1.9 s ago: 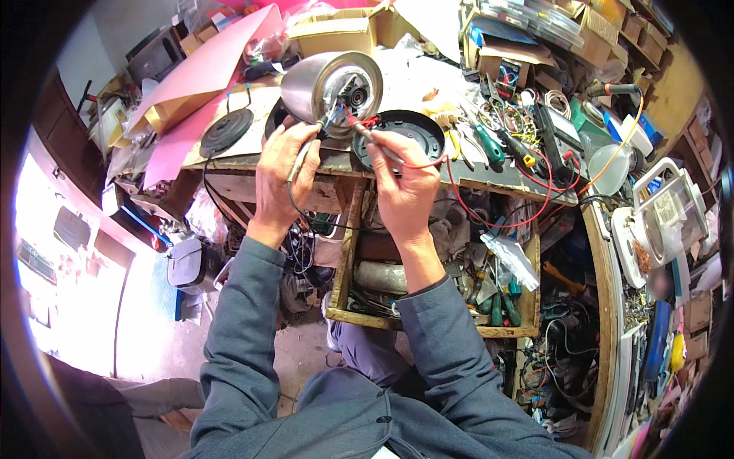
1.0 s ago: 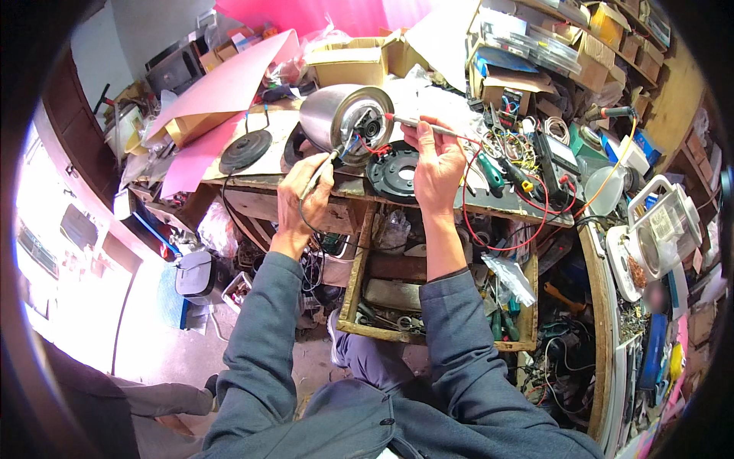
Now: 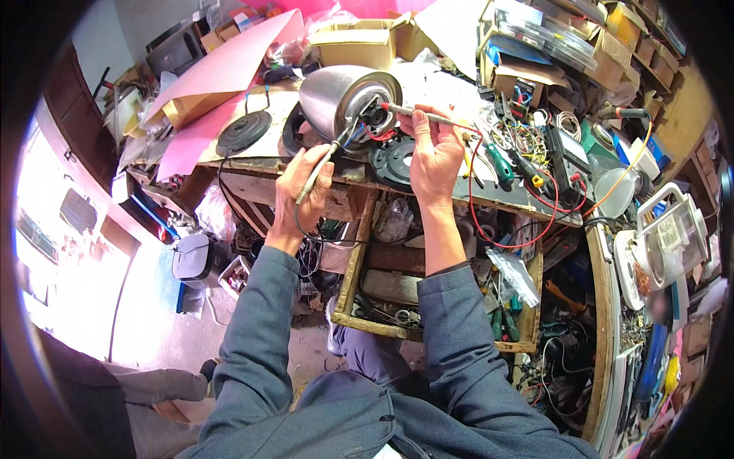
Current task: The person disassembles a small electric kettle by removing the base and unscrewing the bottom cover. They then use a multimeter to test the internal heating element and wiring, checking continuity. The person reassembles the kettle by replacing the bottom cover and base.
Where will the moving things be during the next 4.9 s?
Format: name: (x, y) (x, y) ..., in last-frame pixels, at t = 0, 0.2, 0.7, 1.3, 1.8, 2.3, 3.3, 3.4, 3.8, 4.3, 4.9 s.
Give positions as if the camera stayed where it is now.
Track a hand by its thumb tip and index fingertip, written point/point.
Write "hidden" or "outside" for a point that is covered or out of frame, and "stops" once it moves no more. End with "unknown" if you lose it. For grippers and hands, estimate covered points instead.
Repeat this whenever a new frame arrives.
test probe with black lead: (317, 171) (316, 171) (317, 172) (311, 170) (316, 170) (338, 135) (343, 130) stops
left hand: (331, 165)/(327, 149) (330, 164)/(326, 146) (331, 165)/(328, 149) (323, 162)/(322, 144) (327, 161)/(327, 144) (352, 130)/(349, 114) (358, 126)/(355, 110) stops
right hand: (416, 112)/(412, 106) (414, 113)/(410, 107) (414, 113)/(412, 106) (406, 113)/(405, 109) (417, 113)/(413, 107) (435, 115)/(430, 111) (433, 115)/(430, 111) (433, 115)/(428, 112) (418, 118)/(416, 113) (407, 119)/(404, 119) (416, 119)/(412, 116)

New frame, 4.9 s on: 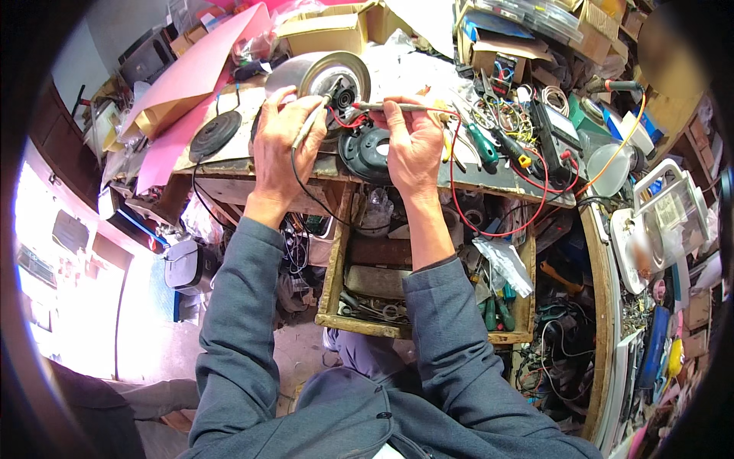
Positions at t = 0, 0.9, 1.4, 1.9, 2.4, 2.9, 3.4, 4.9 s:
test probe with black lead: (309, 123) (287, 162) (308, 180) (302, 174) stops
left hand: (322, 116)/(319, 99) (301, 146)/(302, 132) (317, 167)/(317, 152) (313, 165)/(312, 150) (312, 164)/(310, 148) (310, 162)/(310, 146) (316, 164)/(314, 148) (317, 163)/(314, 147)

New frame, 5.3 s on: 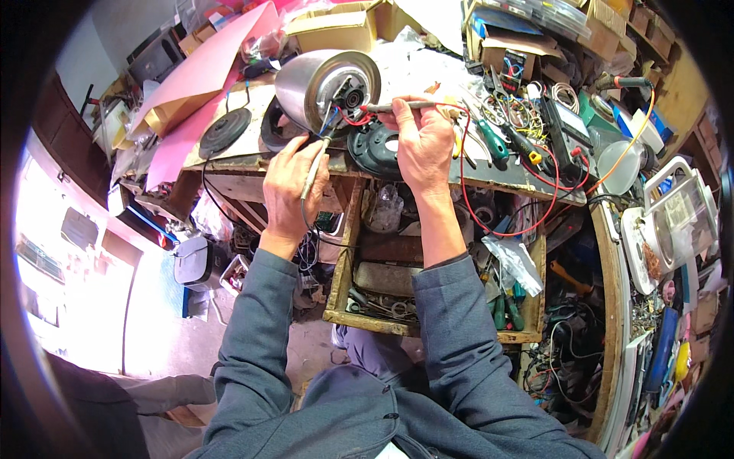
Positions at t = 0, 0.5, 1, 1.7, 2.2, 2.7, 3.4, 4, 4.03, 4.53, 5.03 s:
test probe with black lead: (314, 168) (302, 168) (298, 167) (291, 169) (296, 169) (296, 168) (300, 169) (303, 169) (303, 169) (305, 172) (309, 141)
left hand: (325, 160)/(321, 143) (314, 160)/(312, 143) (312, 159)/(309, 142) (304, 160)/(303, 144) (311, 161)/(308, 144) (307, 160)/(304, 143) (313, 162)/(310, 145) (317, 161)/(314, 145) (317, 161)/(315, 145) (318, 164)/(315, 147) (325, 130)/(321, 112)

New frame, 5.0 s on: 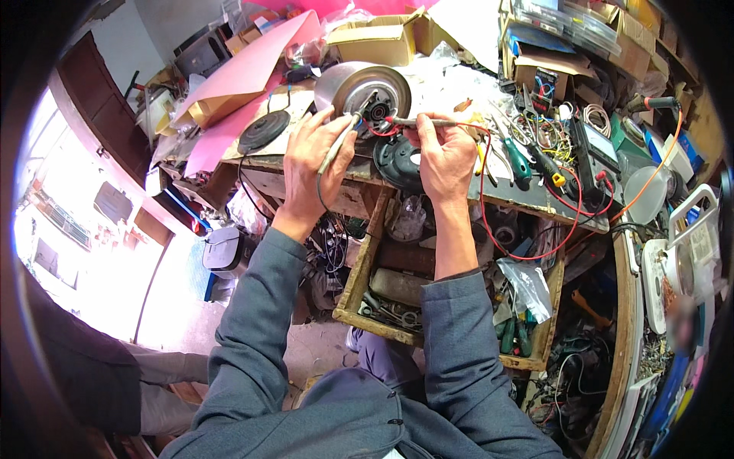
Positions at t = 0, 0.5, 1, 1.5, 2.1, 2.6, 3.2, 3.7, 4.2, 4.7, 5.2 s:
test probe with red lead: (421, 122) (420, 122) (412, 121) (416, 120) (418, 119) (420, 119) (434, 115) (461, 257) (496, 286) (489, 292) (489, 292)
test probe with black lead: (336, 147) (340, 128) (336, 130) (341, 127) (327, 149) (334, 165) (331, 180) (401, 251) hidden hidden hidden
left hand: (352, 138)/(349, 120) (358, 125)/(353, 109) (353, 123)/(350, 108) (355, 123)/(351, 108) (340, 142)/(337, 129) (348, 160)/(347, 147) (343, 175)/(342, 156) (404, 263)/(405, 240) (345, 156)/(331, 134) (352, 148)/(337, 132) (354, 147)/(346, 131)
right hand: (420, 119)/(417, 117) (419, 117)/(413, 117) (416, 117)/(408, 125) (417, 117)/(411, 119) (416, 116)/(412, 113) (419, 117)/(414, 116) (443, 107)/(432, 109) (435, 235)/(440, 241) (513, 302)/(534, 298) (491, 150)/(496, 149) (481, 138)/(469, 121)

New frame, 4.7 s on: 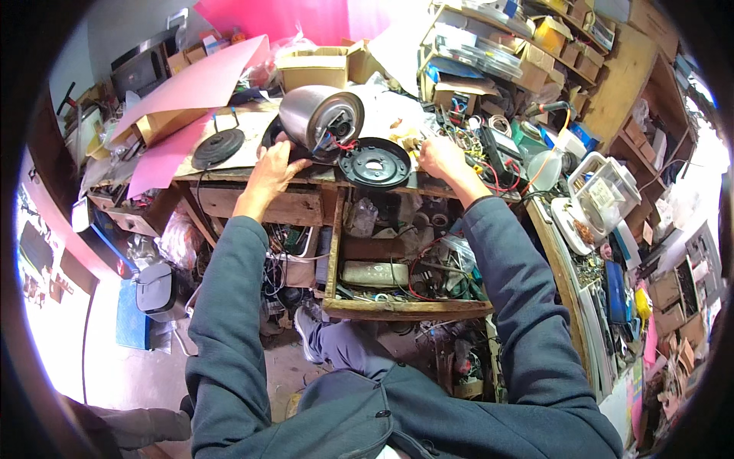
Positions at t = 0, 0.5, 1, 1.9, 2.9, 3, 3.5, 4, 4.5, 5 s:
yellow-handled pliers: (408, 142) (404, 135) (416, 117) (359, 126) (353, 131) (351, 131) (389, 135) (374, 143) (361, 150) (348, 151)
left hand: (307, 162)/(291, 149) (310, 161)/(299, 148) (319, 157)/(292, 138) (323, 157)/(296, 135) (318, 158)/(294, 140) (317, 156)/(293, 138) (316, 159)/(295, 141) (310, 156)/(291, 138) stops
right hand: (421, 157)/(423, 156) (413, 148)/(404, 136) (430, 109)/(428, 116) (354, 142)/(362, 139) (343, 141)/(354, 140) (340, 139)/(353, 136) (378, 145)/(387, 141) (355, 128)/(362, 147) (347, 132)/(358, 149) (345, 132)/(339, 148)

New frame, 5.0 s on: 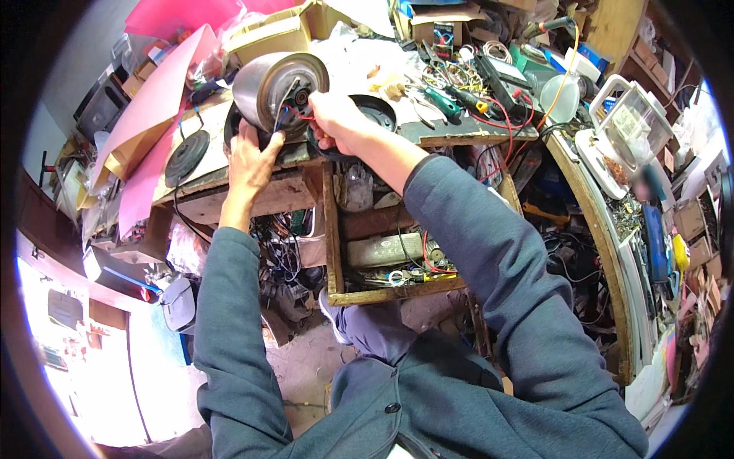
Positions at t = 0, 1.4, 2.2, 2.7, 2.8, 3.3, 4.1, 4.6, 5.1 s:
stainless steel electric kettle: (280, 92) (281, 92) (281, 93) (285, 83) (273, 94) (277, 108) hidden hidden hidden
yellow-handled pliers: (318, 119) (331, 114) (374, 114) (413, 94) (404, 95) (410, 106) hidden hidden hidden
left hand: (282, 135)/(253, 118) (284, 135)/(255, 121) (285, 135)/(257, 119) (286, 128)/(258, 117) (274, 133)/(251, 122) (276, 132)/(242, 118) (370, 289)/(366, 283) (365, 286)/(359, 284) (372, 286)/(370, 284)
right hand: (312, 98)/(310, 118) (317, 96)/(329, 110) (358, 92)/(370, 108) (414, 100)/(417, 82) (406, 95)/(415, 89) (444, 241)/(442, 233) (431, 273)/(427, 272) stops

